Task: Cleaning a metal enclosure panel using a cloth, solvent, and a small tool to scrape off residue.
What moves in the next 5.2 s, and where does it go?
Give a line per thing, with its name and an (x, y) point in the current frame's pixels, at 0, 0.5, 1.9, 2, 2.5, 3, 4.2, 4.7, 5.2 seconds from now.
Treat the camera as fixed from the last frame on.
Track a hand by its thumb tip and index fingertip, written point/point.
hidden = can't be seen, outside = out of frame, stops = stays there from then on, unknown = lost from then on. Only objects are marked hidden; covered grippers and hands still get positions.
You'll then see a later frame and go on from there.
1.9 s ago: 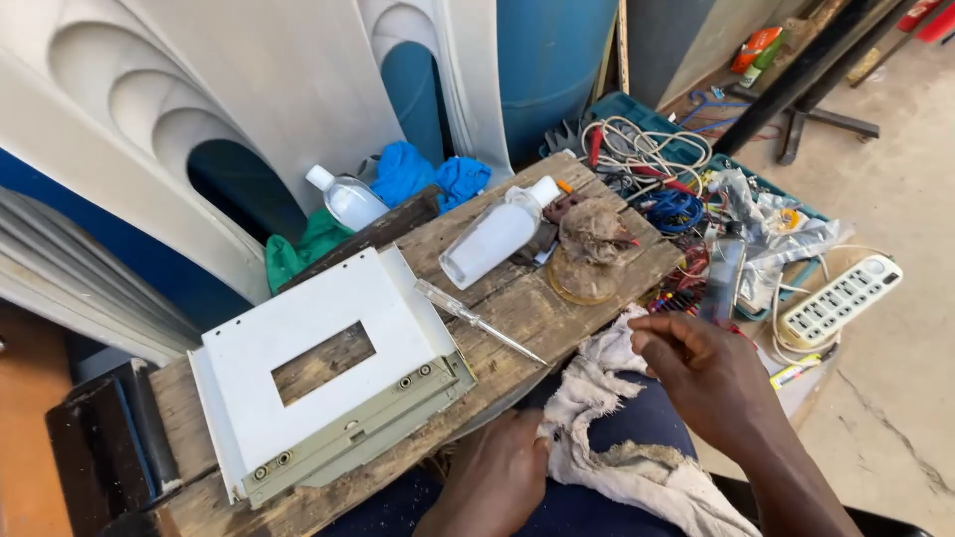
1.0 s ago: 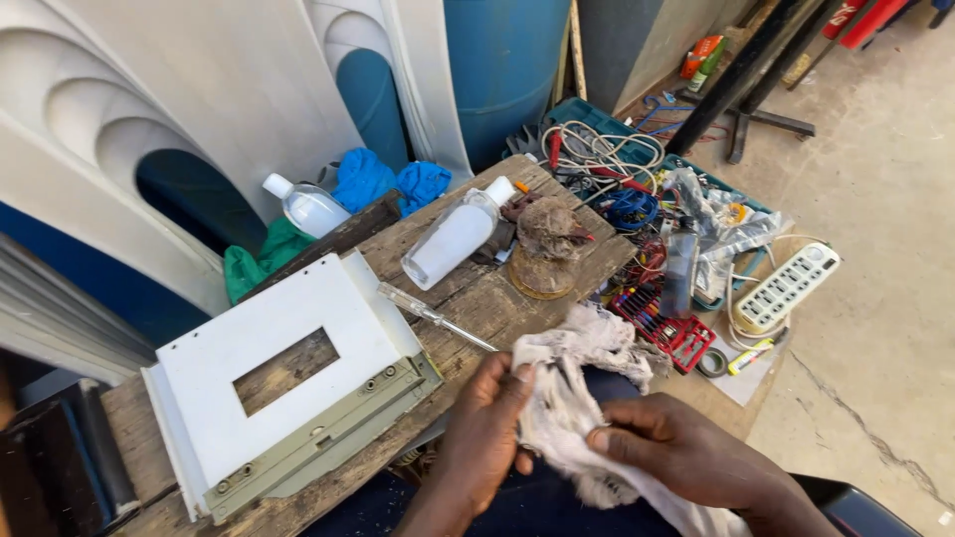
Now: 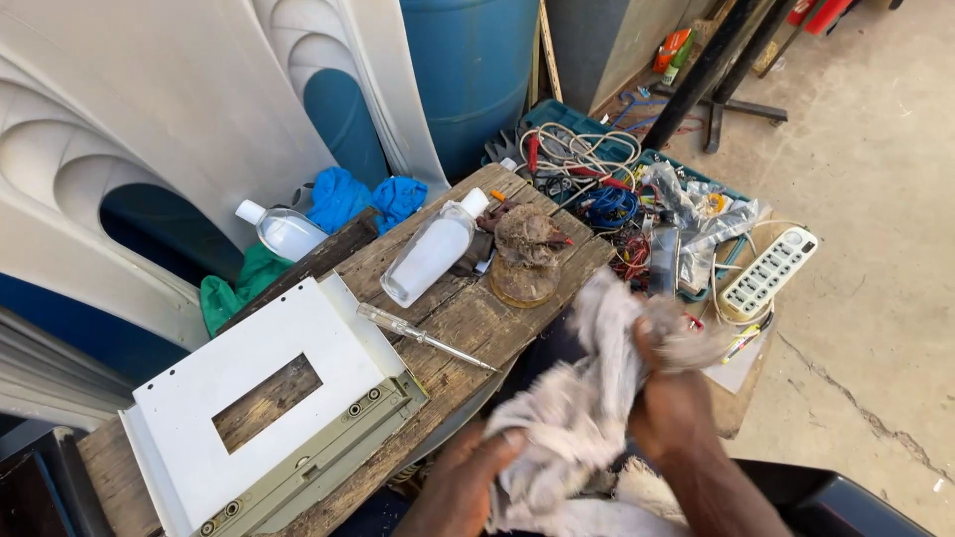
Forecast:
large ragged off-white cloth: (582, 403) (574, 360) (594, 401) (585, 410) (493, 425) (589, 365) (482, 461) stops
small off-white cloth scrap: hidden hidden hidden hidden hidden hidden (515, 345) (497, 381) (350, 426)
left hand: (526, 446)/(539, 429) (528, 416)/(510, 363) (578, 369)/(585, 363) (574, 380)/(561, 417) (532, 434)/(532, 460) outside (354, 404)/(355, 399) (351, 350)/(374, 311) (336, 422)/(302, 425)
right hand: (623, 335)/(603, 336) (617, 350)/(597, 301) (606, 311)/(594, 309) (597, 316)/(591, 304) (485, 318)/(496, 284) (623, 169)/(627, 207) (517, 318)/(532, 314) (497, 363)/(510, 353) (433, 297)/(435, 310)

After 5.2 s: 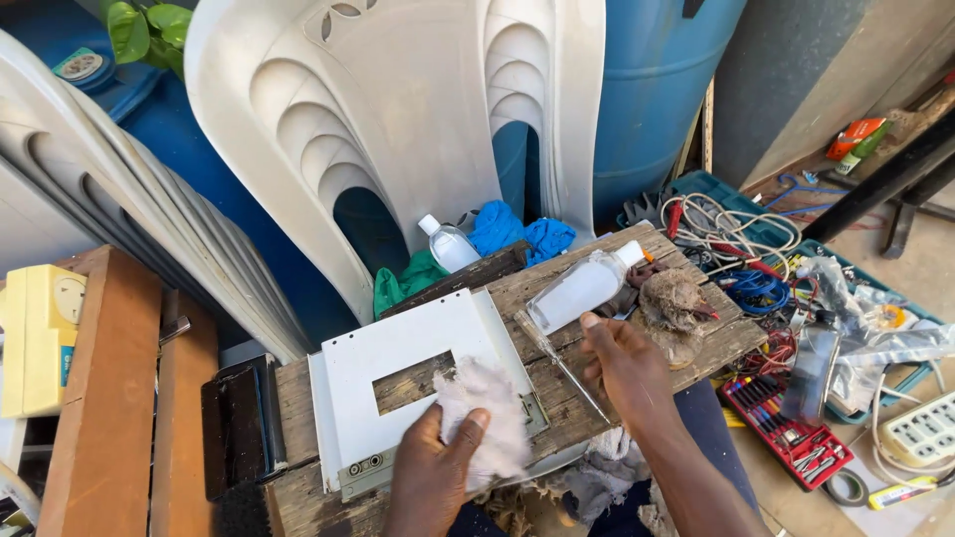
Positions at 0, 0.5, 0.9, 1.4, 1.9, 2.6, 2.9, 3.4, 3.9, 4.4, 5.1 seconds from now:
small off-white cloth scrap: (485, 418) (418, 400) (418, 400) (418, 400) (418, 400) (418, 400) (418, 400) (418, 400) (418, 400) (418, 400) (470, 427)
clear plastic bottle with white cap: (580, 289) (580, 290) (588, 294) (503, 459) (517, 468) (526, 458) (537, 432) (553, 435) (614, 322) (632, 328) (626, 341)
left hand: (480, 409)/(443, 404) (272, 444)/(359, 361) (258, 469)/(359, 370) (328, 458)/(430, 373) (333, 462)/(432, 374) (337, 461)/(436, 378) (325, 463)/(428, 377) (330, 456)/(437, 368) (359, 444)/(460, 371) (362, 440)/(459, 373) (293, 461)/(394, 375)
right hand: (584, 326)/(577, 339) (555, 308)/(555, 338) (608, 348)/(618, 318) (546, 469)/(547, 403) (543, 484)/(567, 410) (535, 459)/(575, 390) (571, 426)/(588, 377) (564, 480)/(567, 430) (599, 356)/(639, 325) (618, 340)/(653, 324) (488, 450)/(482, 404)

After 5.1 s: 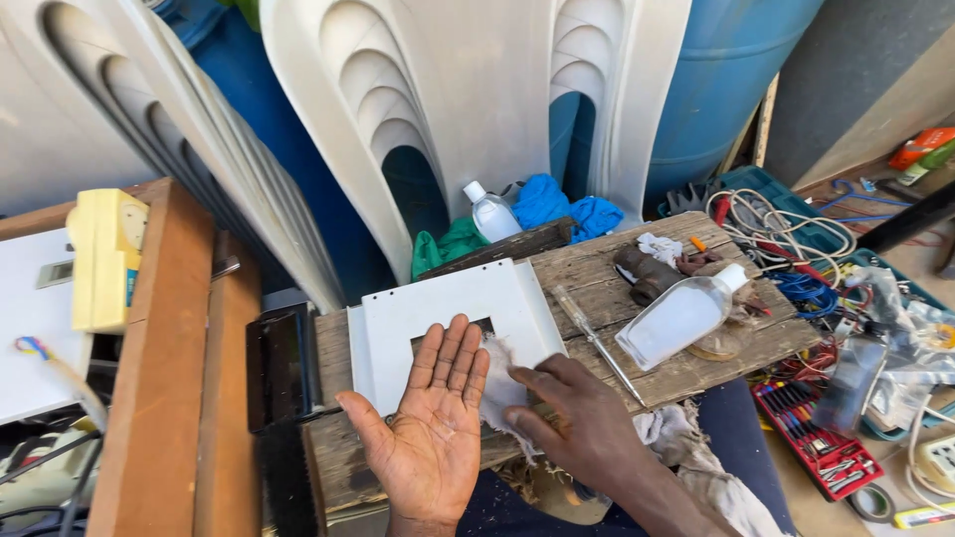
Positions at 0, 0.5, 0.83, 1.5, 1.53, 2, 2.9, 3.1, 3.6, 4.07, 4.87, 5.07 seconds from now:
small off-white cloth scrap: (504, 391) (514, 414) (441, 389) (520, 352) (521, 354) (471, 352) (458, 439) (458, 392) (467, 395) (458, 320) (542, 358) (438, 444)
left hand: (341, 398)/(441, 328) (323, 411)/(424, 329) (350, 409)/(453, 325) (404, 410)/(524, 323) (400, 413)/(525, 323) (394, 382)/(490, 324) (353, 417)/(466, 317) (344, 414)/(459, 314) (381, 377)/(476, 298) (473, 376)/(506, 329) (334, 382)/(435, 299) (342, 372)/(443, 290)
right hand: (520, 416)/(516, 371) (527, 420)/(537, 420) (458, 419)/(481, 421) (501, 367)/(514, 349) (511, 376)/(518, 340) (474, 379)/(480, 376) (433, 416)/(483, 406) (417, 371)/(479, 322) (474, 524)/(492, 532) (470, 410)/(471, 420) (548, 373)/(546, 378) (474, 431)/(467, 416)

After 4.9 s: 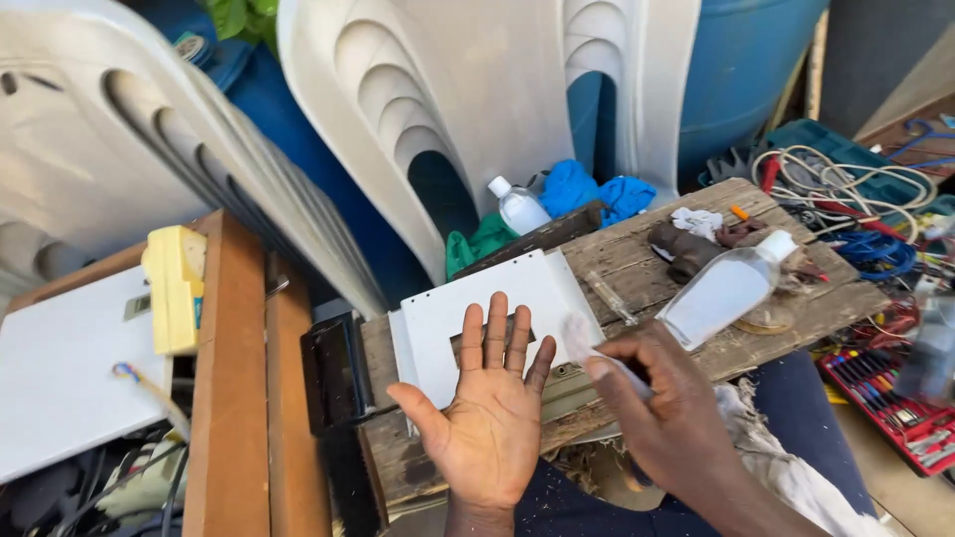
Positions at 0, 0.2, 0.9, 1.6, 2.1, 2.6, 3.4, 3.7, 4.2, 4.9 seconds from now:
small off-white cloth scrap: (589, 351) (493, 441) (565, 293) (570, 389) (578, 390) (560, 405) (527, 389) (532, 394) (548, 399) (552, 399)
clear plastic bottle with white cap: (722, 294) (722, 294) (722, 294) (722, 294) (722, 294) (716, 287) (711, 283) (641, 379) (631, 385) (634, 383)
left hand: (390, 389)/(476, 302) (397, 380)/(483, 293) (574, 410)/(564, 327) (542, 370)/(555, 342) (588, 397)/(586, 374) (532, 400)/(526, 356) (467, 385)/(467, 377) (479, 385)/(513, 358) (495, 385)/(531, 360) (502, 387)/(531, 366)
right hand: (596, 365)/(596, 369) (528, 426)/(520, 412) (573, 324)/(561, 326) (591, 391)/(563, 379) (608, 361)/(589, 367) (696, 316)/(727, 322) (703, 337)/(758, 329) (689, 399)/(671, 352) (678, 380)/(670, 346) (684, 380)/(679, 337)

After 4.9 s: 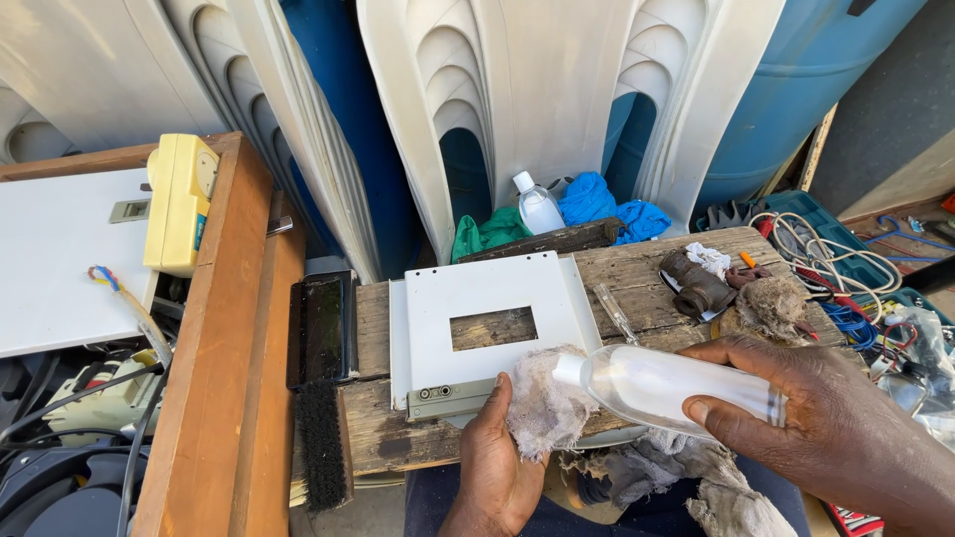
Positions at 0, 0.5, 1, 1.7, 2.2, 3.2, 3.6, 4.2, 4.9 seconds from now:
small off-white cloth scrap: (545, 400) (544, 400) (555, 394) (564, 397) (580, 420) (550, 427) (548, 394) (540, 361) (600, 402)
clear plastic bottle with white cap: (671, 391) (675, 396) (746, 358) (745, 315) (751, 330) stops
left hand: (499, 377)/(527, 363) (500, 374)/(525, 364) (501, 368)/(529, 360) (514, 369)/(533, 365) (542, 382)/(579, 376) (561, 412)/(507, 312) (554, 467)/(528, 337) (414, 399)/(538, 308) (582, 383)/(580, 342)
right hand: (692, 402)/(687, 361) (697, 404)/(688, 372) (729, 404)/(743, 346) (706, 344)/(738, 344) (634, 400)/(613, 370) (569, 456)/(546, 432) (568, 401)/(536, 383) (567, 370)/(561, 368) (582, 374)/(566, 379)

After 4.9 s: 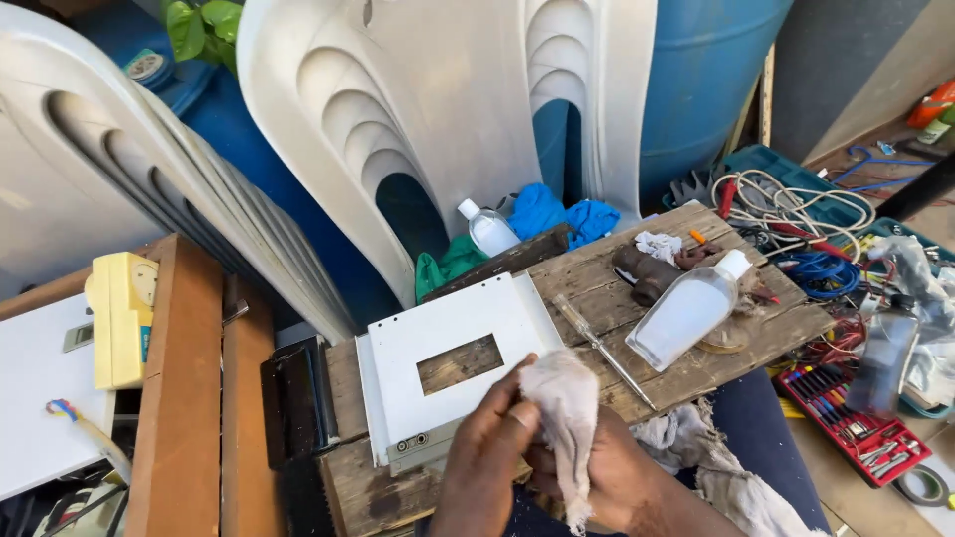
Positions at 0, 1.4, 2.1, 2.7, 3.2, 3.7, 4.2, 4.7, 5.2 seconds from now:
small off-white cloth scrap: (564, 415) (473, 369) (425, 398) (500, 379) (471, 408) (541, 383) (490, 452) (485, 388) (530, 365)
left hand: (533, 404)/(536, 358) (500, 381)/(493, 387) (402, 373)/(395, 400) (525, 420)/(508, 395) (479, 409)/(495, 413) (393, 423)/(451, 361) (395, 437)/(493, 343) (390, 452)/(506, 359) (382, 465)/(482, 371)
right hand: (545, 389)/(531, 398) (571, 400)/(459, 384) (624, 384)/(482, 410) (614, 356)/(493, 332) (536, 407)/(452, 360) (577, 377)/(611, 456) (494, 424)/(477, 351) (506, 390)/(475, 340) (553, 372)/(534, 338)

